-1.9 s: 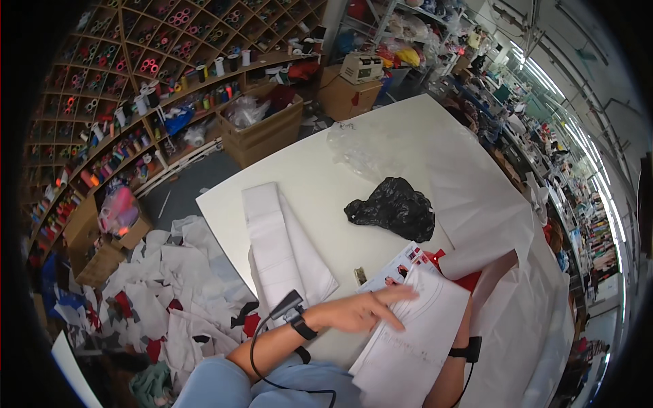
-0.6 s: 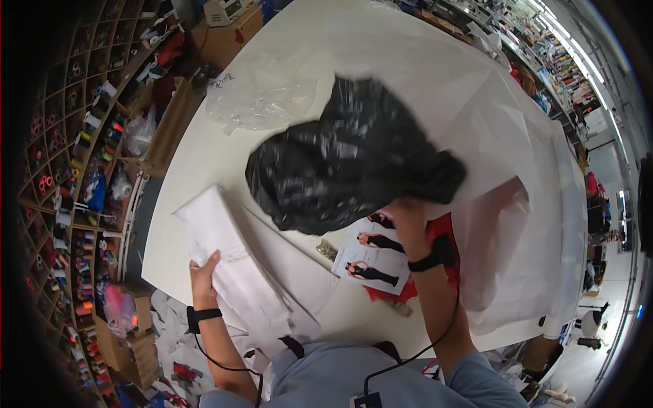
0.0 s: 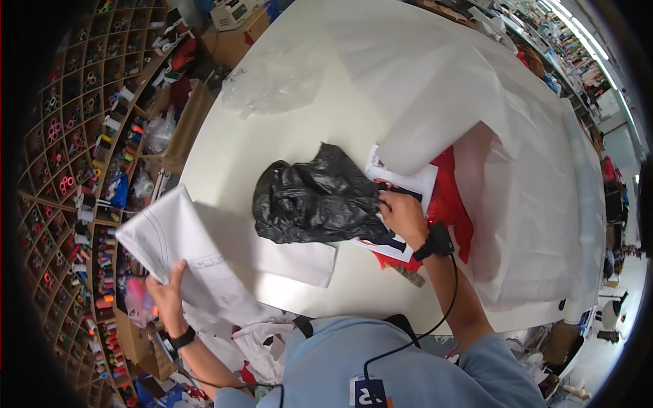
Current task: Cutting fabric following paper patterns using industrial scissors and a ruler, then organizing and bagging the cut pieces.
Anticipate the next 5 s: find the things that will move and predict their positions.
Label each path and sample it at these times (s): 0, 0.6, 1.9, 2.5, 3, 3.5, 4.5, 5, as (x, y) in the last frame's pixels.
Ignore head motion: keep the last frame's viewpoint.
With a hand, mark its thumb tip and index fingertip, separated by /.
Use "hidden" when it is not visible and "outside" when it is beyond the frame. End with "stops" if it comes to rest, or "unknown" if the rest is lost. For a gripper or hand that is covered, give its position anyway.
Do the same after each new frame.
folded white paper patterns with pen markings: (189, 260) (162, 312) (218, 242) (229, 255) (171, 291) (265, 295) (226, 247) (233, 220)
black plastic bag: (314, 201) (319, 256) stops
clear plastic bag with writing: (273, 76) (273, 76) (259, 104) (290, 200) (274, 194) (235, 192) (224, 240) (228, 214)
left hand: (178, 266)/(169, 261) (157, 312)/(138, 295) (207, 237)/(200, 235) (200, 227)/(195, 225) (157, 289)/(150, 274) (263, 261)/(248, 211) (226, 174)/(205, 169) (211, 185)/(188, 170)
right hand: (379, 204)/(379, 194) (214, 273)/(198, 256) (269, 116)/(258, 108) (339, 149)/(357, 127) (314, 147)/(337, 114) (288, 196)/(279, 184) (337, 304)/(331, 297) (327, 234)/(332, 197)

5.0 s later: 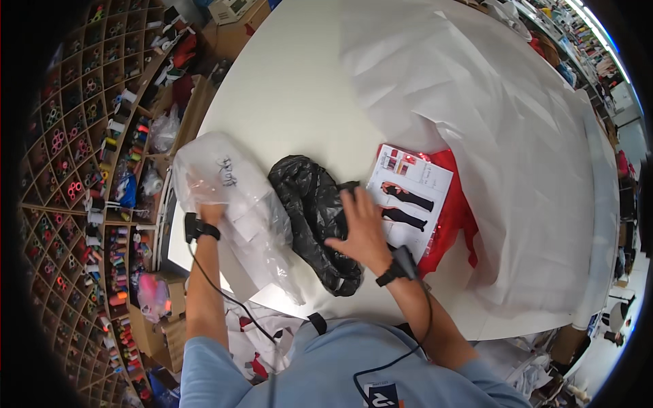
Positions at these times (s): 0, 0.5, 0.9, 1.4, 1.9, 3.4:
folded white paper patterns with pen markings: (237, 219) (229, 204) (235, 200) (275, 190) (298, 194) (355, 210)
black plastic bag: (316, 219) (331, 124) (349, 87) stops
clear plastic bag with writing: (235, 209) (234, 210) (237, 198) (265, 177) (298, 187) (325, 178)
printed garment design sheet: (408, 202) (408, 202) (379, 205) (388, 233) (326, 285) (327, 177)
flat metal weight bar: (390, 310) (390, 310) (390, 310) (390, 310) hidden (370, 265)
left hand: (214, 184)/(189, 170) (239, 229)/(228, 213) (255, 218)/(238, 195) (243, 197)/(217, 181) (280, 210)/(285, 188) (324, 228)/(326, 200)
right hand: (331, 238)/(337, 200) (375, 110)/(378, 101) (398, 175)/(412, 145) (415, 194)/(418, 186) (377, 227)/(378, 211) (365, 267)/(370, 253)

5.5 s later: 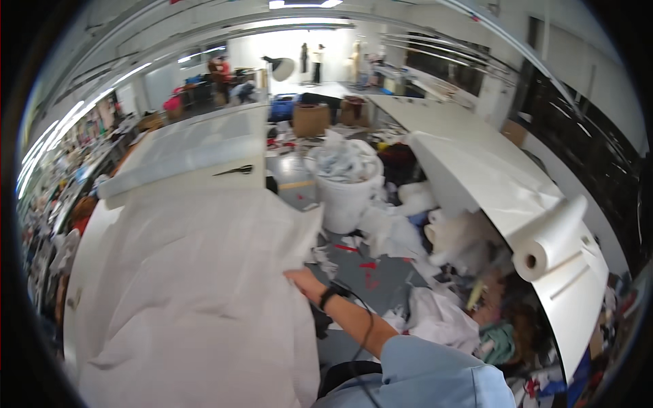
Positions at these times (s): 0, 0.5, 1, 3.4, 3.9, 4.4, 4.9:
large crumpled white paper sheet: (199, 301) (296, 276) (402, 211) (518, 124) (462, 125) stops
right hand: (293, 269)/(290, 267) (379, 183)/(372, 172) (486, 120)/(479, 113) (570, 140)/(577, 140) (451, 194)/(449, 194) (412, 207)/(411, 209) (361, 159)/(361, 163)

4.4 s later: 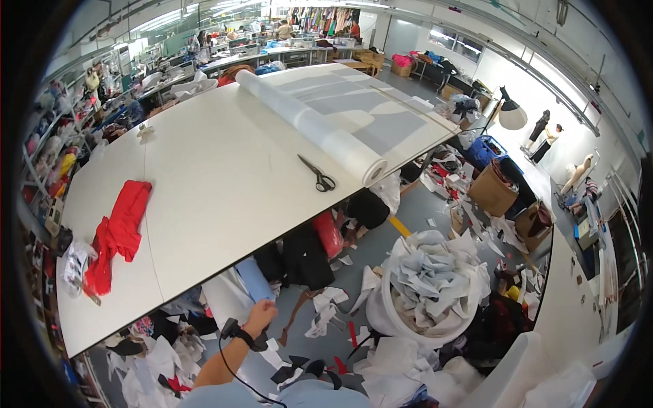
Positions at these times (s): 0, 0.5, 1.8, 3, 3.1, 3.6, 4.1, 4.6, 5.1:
plain red fabric: (127, 217) (127, 217) (127, 217) (110, 216) (108, 217) (104, 212) stops
large black scissors: (318, 175) (318, 175) (228, 215) (169, 244) (161, 254) hidden hidden hidden (134, 263)
roll of translucent white fabric: (311, 126) (311, 126) (311, 126) (311, 126) (311, 126) (311, 126) (308, 120) (287, 129) (269, 139)
left hand: (274, 309)/(275, 307) (317, 219)/(315, 209) (241, 223)/(234, 220) (127, 217)/(115, 208) (122, 216)/(111, 208) (137, 249)/(130, 238) (139, 291)/(127, 289) (145, 281)/(132, 278) (141, 284)/(136, 287)
right hand: (389, 389)/(392, 385) (435, 283)/(432, 285) (293, 196)/(294, 194) (170, 249)/(174, 246) (158, 260)/(165, 256) (221, 201)/(222, 199) (352, 141)/(364, 146) (299, 168)/(318, 156) (321, 163)/(332, 158)

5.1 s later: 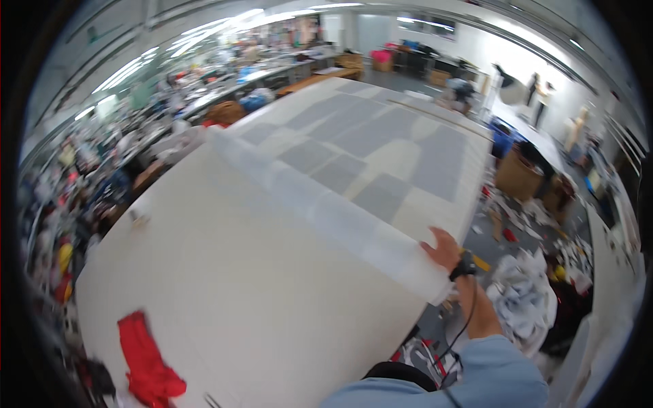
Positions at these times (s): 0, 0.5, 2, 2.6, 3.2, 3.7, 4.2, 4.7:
large black scissors: (212, 401) outside outside (325, 381) (449, 271) (505, 224) (489, 169) (500, 162)
roll of translucent white fabric: (326, 214) (291, 227) (220, 313) (156, 238) stops
left hand: outside outside outside (349, 387)/(340, 375) (464, 268)/(464, 262) (447, 222)/(438, 210) (456, 198)/(449, 189) (447, 139)/(450, 132)
right hand: (422, 246)/(429, 234) (385, 325)/(394, 294) outside/(309, 394) outside/(344, 403) (451, 286)/(446, 281) (497, 226)/(497, 230) (487, 172)/(489, 177) (499, 167)/(499, 170)

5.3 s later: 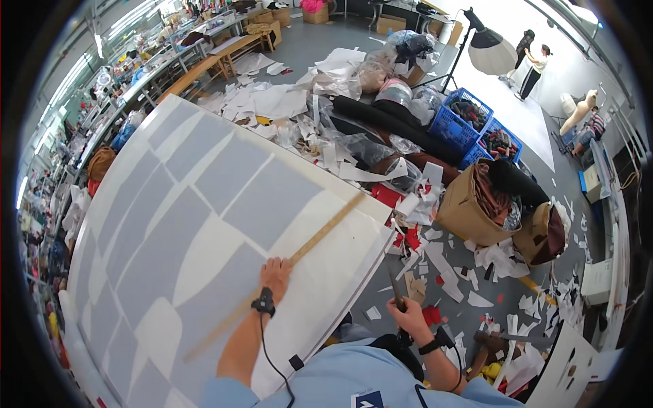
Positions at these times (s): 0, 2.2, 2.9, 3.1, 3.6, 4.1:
large black scissors: (399, 300) (217, 386) (222, 378) (220, 379) (220, 375) (207, 359)
long wooden ruler: (281, 270) (185, 335) (186, 392) (195, 398) outside outside
left hand: (290, 268)/(286, 263) (180, 341)/(182, 341) outside outside outside outside
right hand: (390, 306)/(391, 306) (226, 384)/(209, 366) (232, 384)/(211, 366) (230, 385)/(209, 367) (230, 380)/(208, 363) (233, 377)/(224, 365)

